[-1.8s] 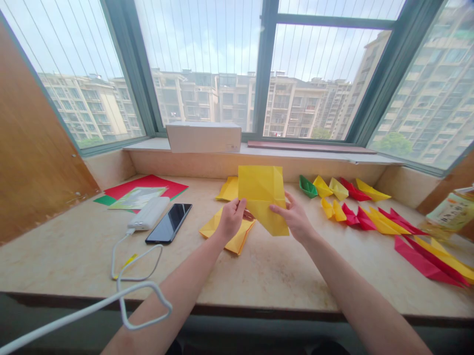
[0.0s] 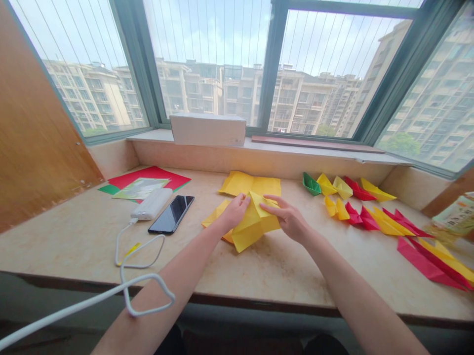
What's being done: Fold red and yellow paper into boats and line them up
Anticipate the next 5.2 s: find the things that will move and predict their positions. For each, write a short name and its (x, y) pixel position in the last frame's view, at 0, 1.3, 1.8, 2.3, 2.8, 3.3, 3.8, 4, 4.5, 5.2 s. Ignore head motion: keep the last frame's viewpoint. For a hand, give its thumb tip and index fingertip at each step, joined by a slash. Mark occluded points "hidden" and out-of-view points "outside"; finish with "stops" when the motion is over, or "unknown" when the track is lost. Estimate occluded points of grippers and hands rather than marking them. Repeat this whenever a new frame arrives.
yellow paper sheet: (253, 222) (253, 224) (254, 219) (252, 217) (255, 215) (256, 215) (257, 199) (262, 198) (269, 201) (262, 188)
left hand: (252, 198)/(251, 204) (257, 199)/(256, 204) (245, 190)/(245, 201) (244, 190)/(238, 204) (242, 189)/(240, 203) (244, 191)/(243, 198) (232, 187)/(233, 195) (239, 190)/(239, 196) (261, 206)/(260, 209) (255, 199)/(257, 202)
right hand: (279, 215)/(259, 206) (266, 213)/(263, 198) (275, 201)/(274, 195) (275, 200)/(274, 195) (276, 200)/(275, 195) (277, 200)/(275, 191) (272, 203)/(280, 182) (270, 206)/(282, 181) (273, 201)/(274, 184) (270, 206)/(272, 185)

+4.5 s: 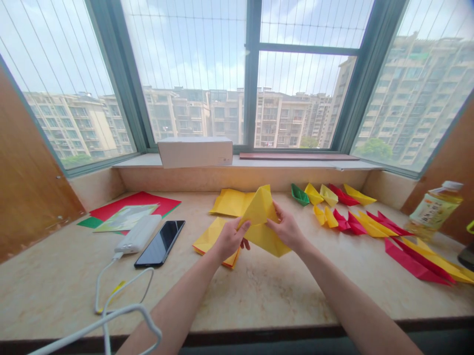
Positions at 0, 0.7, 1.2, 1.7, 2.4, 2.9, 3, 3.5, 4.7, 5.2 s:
yellow paper sheet: (261, 218) (253, 206) (247, 205) (244, 224) (248, 213) (250, 217) (250, 218) (245, 219) (235, 212) (247, 220)
left hand: (253, 224)/(253, 228) (247, 218)/(249, 220) (252, 223)/(253, 215) (235, 211)/(241, 209) (239, 214)/(246, 214) (245, 216)/(249, 213) (243, 215)/(250, 212) (242, 216)/(249, 212) (245, 215)/(244, 209) (249, 220)/(250, 216)
right hand: (264, 218)/(264, 200) (262, 223)/(262, 202) (260, 232)/(251, 211) (257, 235)/(240, 219) (263, 222)/(255, 216) (260, 220)/(258, 215) (260, 222)/(256, 214) (255, 231)/(254, 211) (252, 237)/(242, 215) (258, 225)/(255, 217)

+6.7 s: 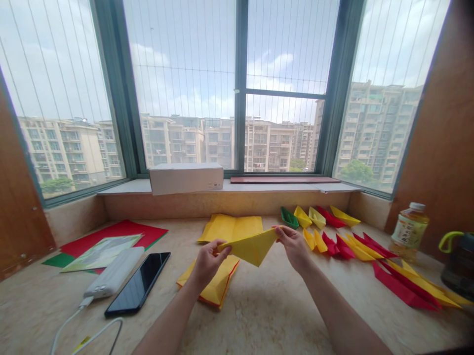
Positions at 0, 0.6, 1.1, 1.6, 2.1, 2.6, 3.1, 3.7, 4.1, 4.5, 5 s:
yellow paper sheet: (253, 247) (245, 256) (246, 265) (245, 262) (244, 269) (246, 265) (246, 261) (246, 262) (254, 255) (270, 251) (270, 251)
left hand: (231, 247)/(230, 248) (238, 255)/(240, 257) (238, 253)/(246, 249) (245, 259)/(242, 254) (239, 255)/(243, 259) (240, 254)/(238, 261) (239, 252)/(236, 259) (241, 255)/(239, 262) (238, 252)/(240, 247) (245, 258)/(249, 247) (246, 263)/(255, 254)
right hand: (276, 229)/(271, 227) (256, 243)/(251, 246) (261, 238)/(253, 243) (262, 237)/(250, 239) (254, 242)/(246, 246) (255, 241)/(257, 241) (255, 239)/(255, 239) (254, 242)/(249, 244) (266, 234)/(259, 238) (282, 225)/(280, 230) (279, 228)/(277, 232)

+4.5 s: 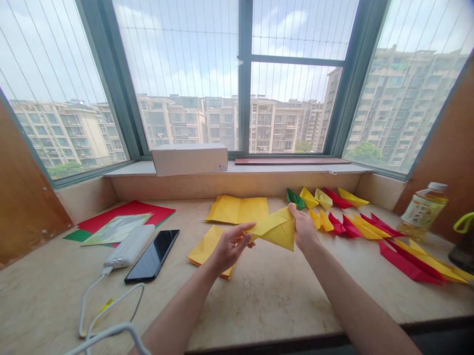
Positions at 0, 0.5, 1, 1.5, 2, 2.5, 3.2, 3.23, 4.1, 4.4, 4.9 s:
yellow paper sheet: (276, 229) (276, 229) (267, 222) (263, 219) (261, 217) (256, 216) (251, 214) (251, 214) (264, 205) (265, 207) (260, 206)
left hand: (251, 235)/(255, 225) (253, 240)/(261, 232) (243, 227)/(245, 218) (240, 224)/(240, 216) (237, 223)/(237, 214) (234, 222)/(233, 214) (232, 220)/(230, 215) (232, 220)/(231, 215) (239, 223)/(243, 211) (240, 222)/(237, 219) (235, 219)/(236, 213)
right hand: (288, 205)/(286, 209) (285, 208)/(283, 211) (281, 211)/(279, 209) (284, 215)/(279, 199) (284, 211)/(282, 194) (282, 209)/(279, 195) (279, 210)/(274, 205) (280, 210)/(274, 206) (286, 207)/(282, 205) stops

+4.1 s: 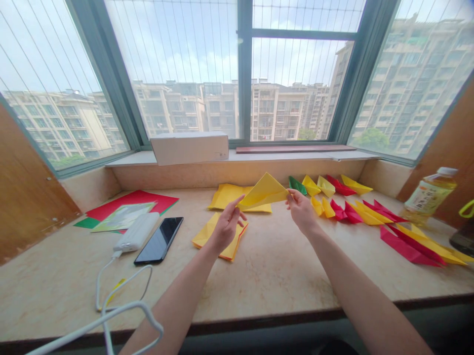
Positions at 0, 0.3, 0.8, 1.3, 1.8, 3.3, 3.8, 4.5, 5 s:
yellow paper sheet: (264, 192) (266, 194) (261, 193) (265, 194) (257, 193) (254, 194) (253, 195) (256, 196) (256, 196)
left hand: (240, 209)/(244, 198) (241, 208)/(237, 206) (236, 206)/(237, 200) (238, 208)/(241, 199) (232, 203)/(231, 201) (231, 206)/(233, 199) (234, 207)/(233, 197) (236, 211)/(238, 202) (239, 212)/(240, 204)

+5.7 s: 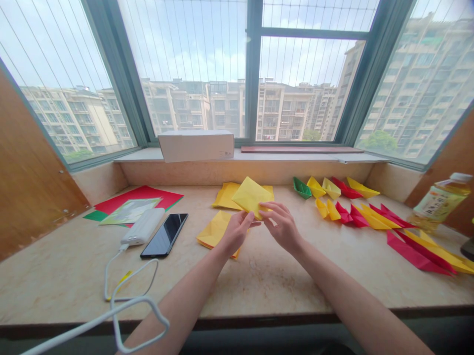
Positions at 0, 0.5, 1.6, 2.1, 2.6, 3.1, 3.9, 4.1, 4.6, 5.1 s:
yellow paper sheet: (251, 197) (253, 197) (255, 198) (251, 196) (253, 199) (258, 202) (262, 202) stops
left hand: (257, 214)/(261, 212) (252, 210)/(257, 215) (253, 211)/(254, 216) (251, 211)/(249, 214) (246, 208)/(247, 213) (255, 214)/(253, 209) (248, 210)/(257, 222) (255, 219)/(261, 225) (258, 218)/(257, 228) (262, 224)/(259, 232)
right hand: (264, 218)/(257, 215) (265, 214)/(262, 204) (260, 216)/(265, 197) (267, 211)/(268, 193) (263, 214)/(265, 194) (268, 208)/(266, 207) (276, 202)/(267, 204) (276, 201)/(268, 204) (268, 208)/(267, 199) (268, 209)/(270, 193)

